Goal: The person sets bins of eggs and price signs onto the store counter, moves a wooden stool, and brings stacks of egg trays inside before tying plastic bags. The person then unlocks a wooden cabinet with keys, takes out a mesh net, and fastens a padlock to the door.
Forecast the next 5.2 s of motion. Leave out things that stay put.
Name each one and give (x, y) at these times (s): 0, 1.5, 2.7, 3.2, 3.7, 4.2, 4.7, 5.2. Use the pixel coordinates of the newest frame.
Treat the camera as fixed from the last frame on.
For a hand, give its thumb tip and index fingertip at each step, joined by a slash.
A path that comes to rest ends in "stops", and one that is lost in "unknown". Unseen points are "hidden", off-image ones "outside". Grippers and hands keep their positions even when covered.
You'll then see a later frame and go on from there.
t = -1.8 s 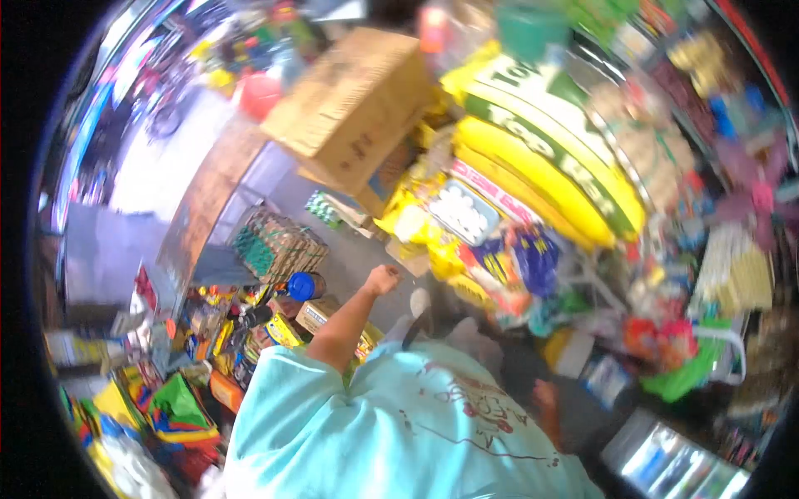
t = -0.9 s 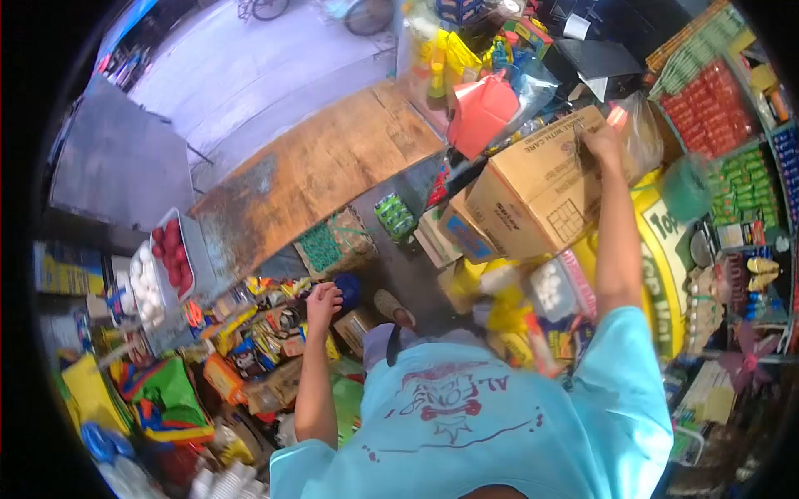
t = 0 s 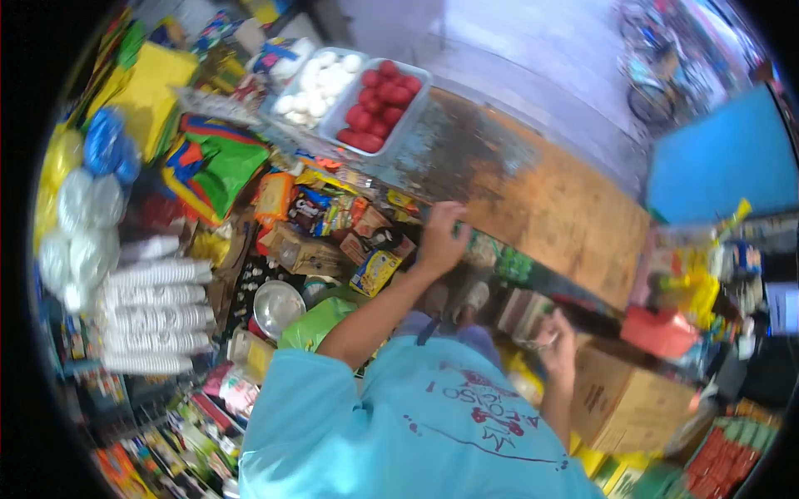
bunch of keys: (544, 337) (480, 216) (481, 213) (478, 213) (479, 211) hidden hidden hidden
colorful patterned pack with blue strap: (280, 60) (262, 58) (246, 75) (253, 78) (252, 80) (256, 80) stops
bin of white eggs with EXTRA LARGE sign: (316, 87) (316, 87) (316, 87) (316, 87) (316, 87) (316, 87) (318, 88) (297, 89)
bin of red eggs with MAALAT sign: (377, 107) (377, 107) (377, 107) (377, 107) (377, 107) (372, 106) (374, 106) (350, 98)
left hand: (464, 226)/(464, 212) (267, 68)/(274, 76) (256, 91)/(225, 101) (240, 93)/(225, 99) (242, 106)/(229, 110) (252, 101)/(242, 102) (281, 113)/(285, 113) (266, 121)/(267, 119)
right hand: (558, 311)/(556, 318) (482, 190)/(474, 210) (484, 192)/(475, 209) (483, 190)/(474, 208) (483, 191)/(477, 206) (389, 104)/(405, 104) (388, 113)/(399, 104) (364, 102)/(389, 93)

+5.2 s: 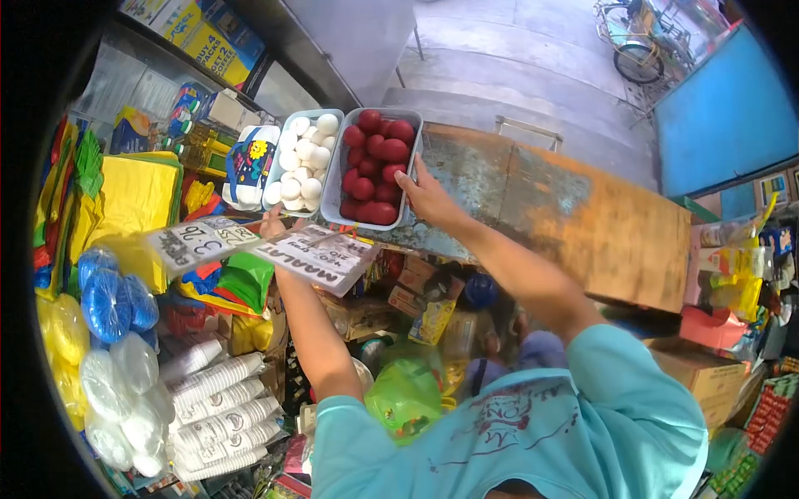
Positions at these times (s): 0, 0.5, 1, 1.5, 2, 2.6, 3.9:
bunch of keys: hidden hidden hidden (439, 215) (458, 226) (455, 205) (453, 212)
left hand: (280, 209)/(279, 204) (282, 204)/(277, 201) (281, 201)/(266, 187) (272, 200)/(258, 197) (220, 120)/(191, 122) (224, 118)/(202, 99) (223, 125)/(204, 103)
right hand: (398, 176)/(419, 153) (399, 181)/(413, 160) (402, 193)/(414, 162) (420, 187)/(425, 172) (437, 187)/(443, 199) stops

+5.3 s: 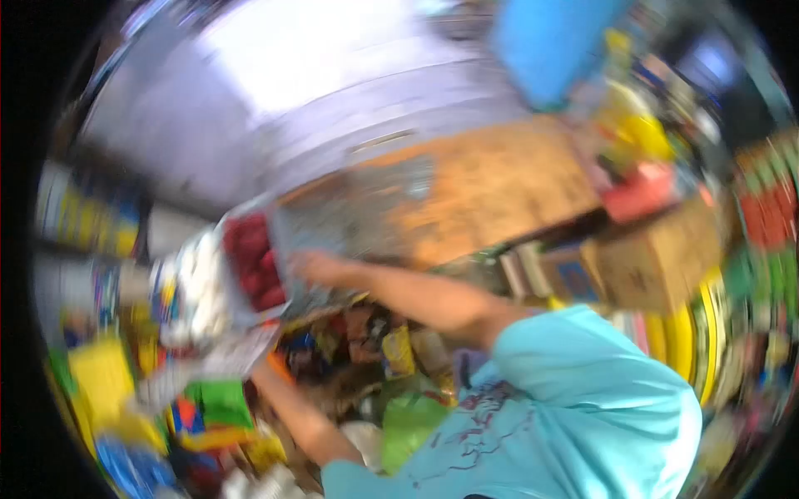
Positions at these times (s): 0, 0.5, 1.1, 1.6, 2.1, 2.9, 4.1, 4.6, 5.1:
bin of white eggs with LARGE sign: hidden (622, 338) (622, 338) (608, 338) (591, 360) (519, 311) (326, 239) stops
left hand: (218, 336)/(227, 321) (529, 300)/(526, 292) (490, 356)/(488, 354) (472, 350)/(467, 342) (554, 358)/(548, 353) (442, 361)/(441, 346) (281, 319)/(282, 314) (269, 311)/(264, 310) (265, 302)/(262, 306)
right hand: (290, 273)/(287, 263) (585, 326)/(577, 326) (622, 354)/(616, 352) (602, 348)/(598, 348) (598, 377)/(598, 374) (558, 319)/(560, 320) (348, 211)/(347, 208) (351, 209)/(352, 212) (356, 210)/(358, 213)

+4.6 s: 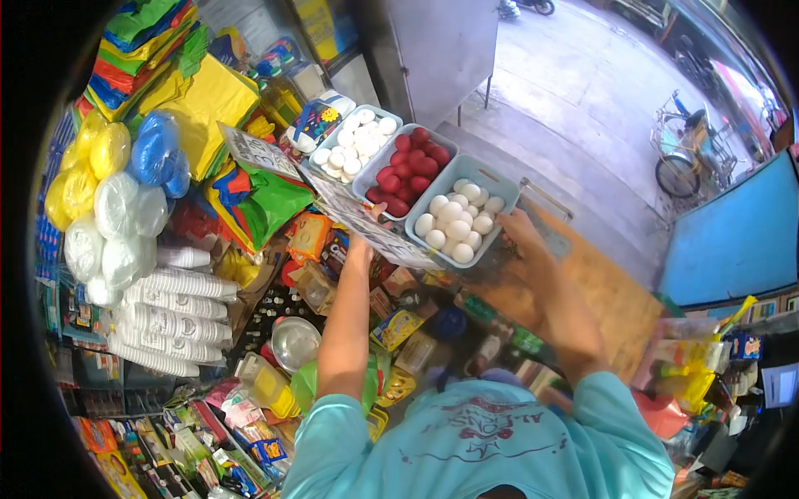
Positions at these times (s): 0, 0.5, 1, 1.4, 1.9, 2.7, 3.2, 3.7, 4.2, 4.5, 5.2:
bunch of keys: hidden hidden hidden hidden hidden (648, 406) (535, 392) hidden hidden hidden hidden
bin of white eggs with LARGE sign: (462, 213) (465, 214) (463, 213) (461, 211) (453, 229) stops
hinged wooden counter flap: (581, 284) (581, 284) (581, 284) (581, 284) (581, 284) (648, 187) (487, 149) (559, 118) (488, 131) (477, 126) (461, 110)
left hand: (377, 205)/(373, 201) (382, 198)/(374, 196) (372, 196)/(364, 195) (375, 192)/(372, 196) (376, 261)/(380, 261) (630, 353)/(663, 324) (449, 158)/(409, 103) (569, 210)/(545, 169) (464, 147)/(450, 125) (452, 137)/(433, 110) (504, 226)/(421, 175)
right hand: (497, 215)/(495, 217) (500, 219)/(498, 222) (497, 215)/(493, 218) (492, 210)/(490, 214) (527, 352)/(521, 356) (642, 393)/(668, 372) (527, 384)/(522, 397) (503, 382)/(498, 393) (503, 394)/(498, 398) (512, 391)/(507, 397) (510, 382)/(510, 394)

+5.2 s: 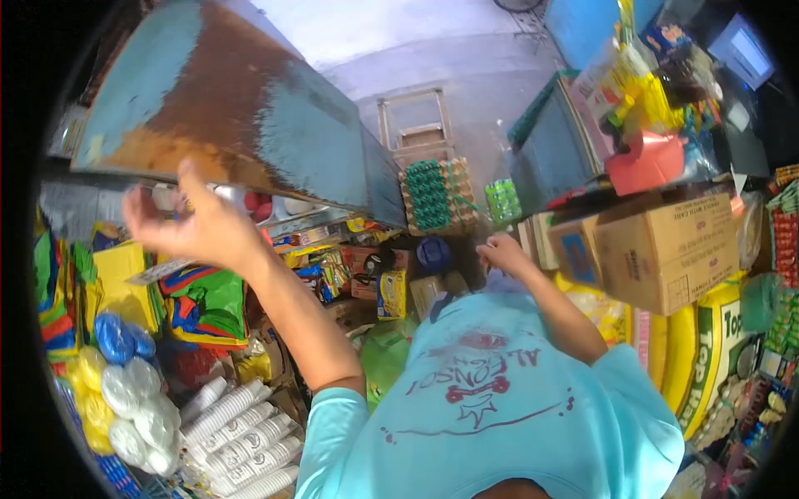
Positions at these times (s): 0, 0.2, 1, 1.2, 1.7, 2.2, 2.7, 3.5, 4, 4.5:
bunch of keys: hidden hidden (533, 119) (533, 97) (508, 81) (545, 86) (520, 46) (488, 4) outside (369, 18)
hinged wooden counter flap: (231, 112) (275, 154) (275, 154) (275, 154) (275, 154) hidden hidden hidden hidden hidden
left hand: (188, 154)/(139, 185) (404, 151)/(376, 121) (430, 212)/(418, 201) (428, 192)/(418, 182) (413, 84)/(404, 86) (408, 31)/(405, 35) (396, 69)/(398, 72) (423, 74)/(423, 78) (417, 83)/(415, 96) (404, 89)/(409, 98)
right hand: (480, 249)/(491, 259) (490, 235)/(498, 244) (527, 108)/(531, 113) (523, 82)/(528, 87) (505, 80)/(505, 79) (539, 81)/(540, 83) (535, 43)/(535, 47) (474, 0)/(478, 2) outside (361, 21)/(368, 21)

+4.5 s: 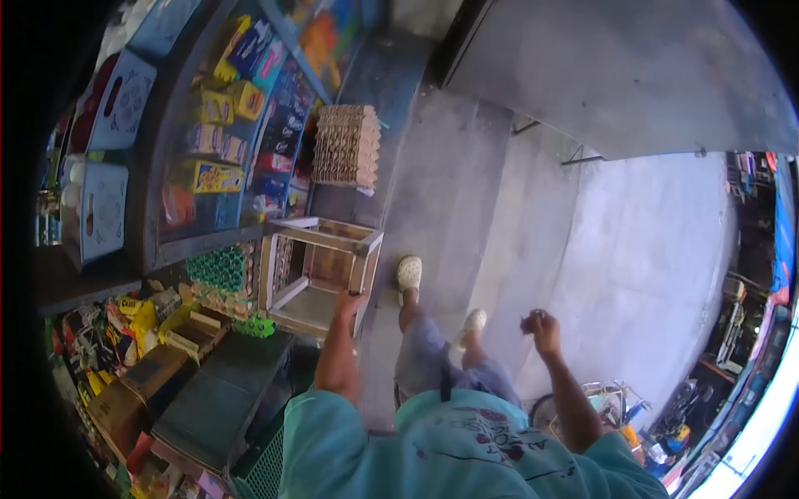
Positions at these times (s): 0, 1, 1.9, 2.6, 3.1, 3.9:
bunch of keys: (529, 324) (625, 275) hidden hidden hidden hidden
wooden stool with white legs: (321, 274) (463, 213) (640, 219) (636, 235) (590, 267) (594, 214)
left hand: (370, 295)/(361, 292) (528, 221)/(515, 222) (700, 264)/(693, 255) (722, 228)/(723, 220) (719, 121)/(732, 124) (698, 101)/(716, 97)
right hand: (534, 310)/(528, 319) (630, 277)/(639, 266) (607, 266)/(611, 260) (632, 253)/(632, 251) (612, 260)/(603, 266) (608, 216)/(603, 221)

